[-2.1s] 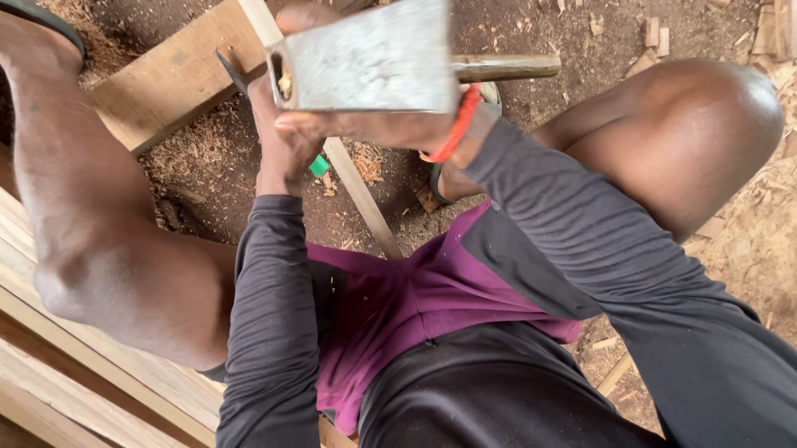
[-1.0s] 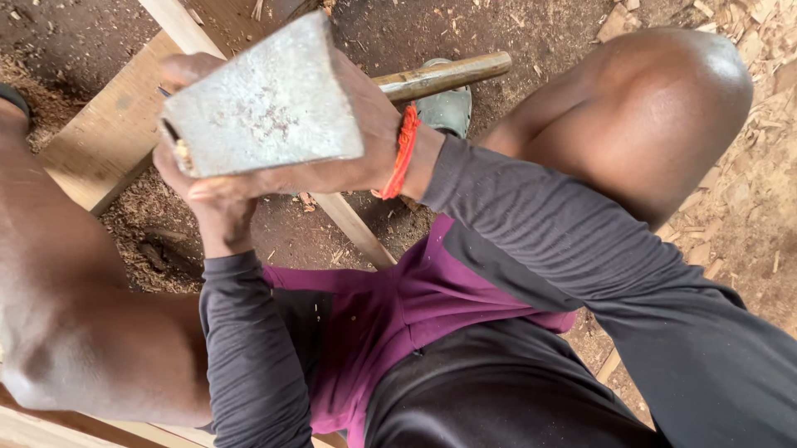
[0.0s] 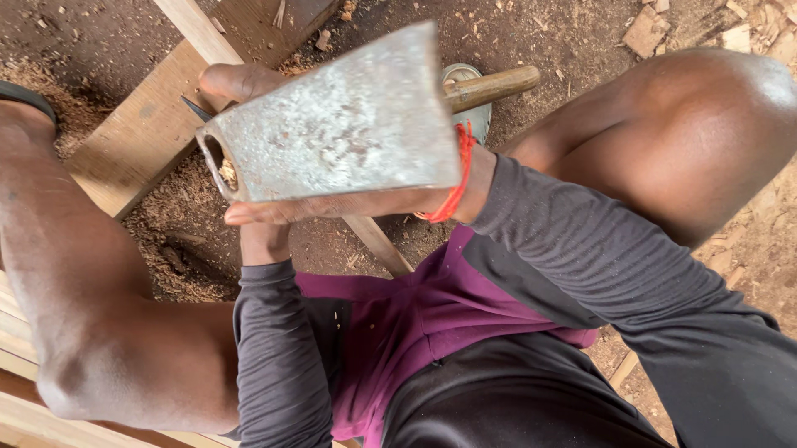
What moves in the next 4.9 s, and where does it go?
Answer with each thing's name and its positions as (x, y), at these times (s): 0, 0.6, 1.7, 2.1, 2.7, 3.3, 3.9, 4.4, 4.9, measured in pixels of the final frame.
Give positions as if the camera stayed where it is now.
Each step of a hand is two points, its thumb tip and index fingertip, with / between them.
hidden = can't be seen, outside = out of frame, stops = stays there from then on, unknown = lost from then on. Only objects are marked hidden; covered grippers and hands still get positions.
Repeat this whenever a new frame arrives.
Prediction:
metal adze hammer with wooden handle: (339, 127) (292, 169) (280, 167) (285, 151) (272, 165) (286, 131) (289, 128) (288, 138) (277, 168)
left hand: (263, 150)/(266, 143) (279, 131)/(279, 128) (260, 130)/(260, 122) (248, 131)/(250, 123) (253, 126)/(255, 117) (242, 130)/(249, 113) (277, 142)/(245, 119) (304, 143)/(258, 116) (299, 163)/(267, 144)
right hand: (291, 245)/(246, 115) (296, 210)/(299, 148) (272, 194)/(257, 136) (278, 209)/(297, 129) (268, 214)/(273, 145) (280, 206)/(306, 138) (282, 213)/(288, 108) (276, 222)/(260, 118) (282, 219)/(281, 145)

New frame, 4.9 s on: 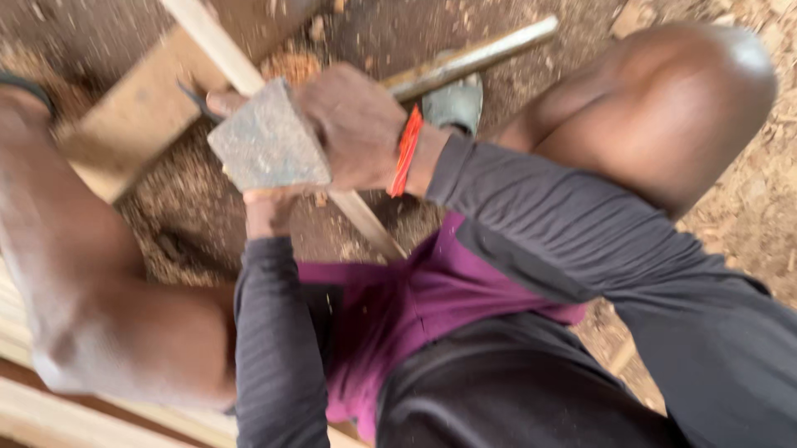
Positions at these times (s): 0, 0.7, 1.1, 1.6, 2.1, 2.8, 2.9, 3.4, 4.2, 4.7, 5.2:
metal adze hammer with wooden handle: (270, 141) (274, 118) (264, 117) (263, 135) (259, 123) (281, 158) (263, 141) (267, 158) (279, 108) (266, 101) (333, 26)
left hand: (293, 148)/(260, 130) (258, 111)/(253, 95) (257, 124)/(234, 99) (227, 127)/(216, 113) (265, 118)/(246, 96) (273, 122)/(259, 115) (263, 122)/(260, 117) (245, 115)/(261, 111) (239, 121)/(234, 94) (265, 121)/(260, 101) (230, 104)/(201, 104)
right hand: (276, 191)/(274, 118) (272, 187)/(264, 104) (273, 198)/(268, 96) (267, 196)/(287, 136) (270, 183)/(288, 127) (270, 157)/(258, 117) (266, 154)/(280, 125) (274, 178)/(255, 115) (276, 178)/(239, 81) (259, 189)/(249, 120) (266, 146)/(250, 84)

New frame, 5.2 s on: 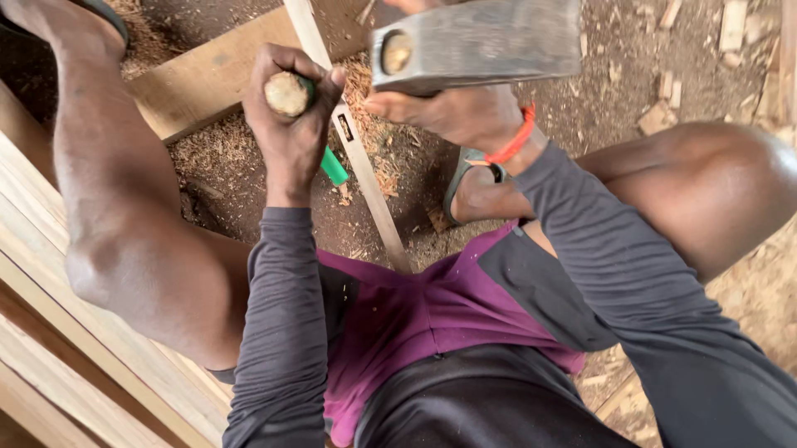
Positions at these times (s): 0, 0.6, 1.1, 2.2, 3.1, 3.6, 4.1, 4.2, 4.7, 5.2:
metal adze hammer with wooden handle: (476, 45) (457, 68) (456, 73) (400, 92) (380, 114) (355, 106) (356, 99) (353, 120) (377, 97) (401, 109)
wooden-handled chisel: (288, 95) (308, 106) (309, 103) (326, 109) hidden hidden hidden hidden hidden hidden
left hand: (341, 78)/(318, 69) (343, 89)/(327, 93) (343, 96)/(331, 90) (358, 99)/(341, 66) (348, 109)/(347, 100) (358, 111)/(351, 92) (362, 127)/(345, 97) (356, 128)/(359, 106) (368, 112)/(347, 85) (348, 98)/(351, 89)
right hand: (373, 123)/(382, 66) (355, 125)/(366, 38) (353, 152)/(341, 104) (339, 140)/(334, 111) (334, 158)/(333, 123) (325, 152)/(344, 115) (332, 158)/(349, 113) (331, 168)/(351, 125) (339, 151)/(339, 81) (346, 164)/(340, 97)

